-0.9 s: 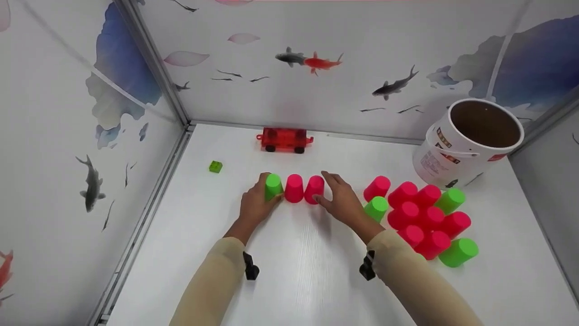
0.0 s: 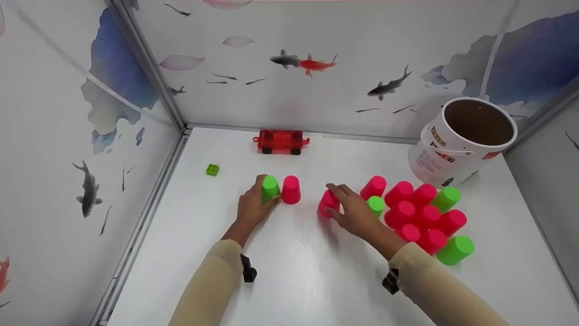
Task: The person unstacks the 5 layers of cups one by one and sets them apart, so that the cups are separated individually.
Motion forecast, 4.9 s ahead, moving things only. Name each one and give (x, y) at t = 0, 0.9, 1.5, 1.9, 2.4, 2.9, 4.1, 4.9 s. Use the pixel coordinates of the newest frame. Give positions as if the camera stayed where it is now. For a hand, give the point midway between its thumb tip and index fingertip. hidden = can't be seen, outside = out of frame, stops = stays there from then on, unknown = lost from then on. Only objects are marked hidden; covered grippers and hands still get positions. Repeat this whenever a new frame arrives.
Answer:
pink plastic cup: (328, 204) (377, 242) (376, 242) (380, 237) stops
pink plastic cup: (290, 189) (290, 189) (290, 189) (290, 189) (290, 189) (291, 189) (309, 187) (340, 182)
right hand: (330, 202) (374, 239) (372, 238) (350, 216) (311, 194) (297, 187) (312, 182) (346, 180)

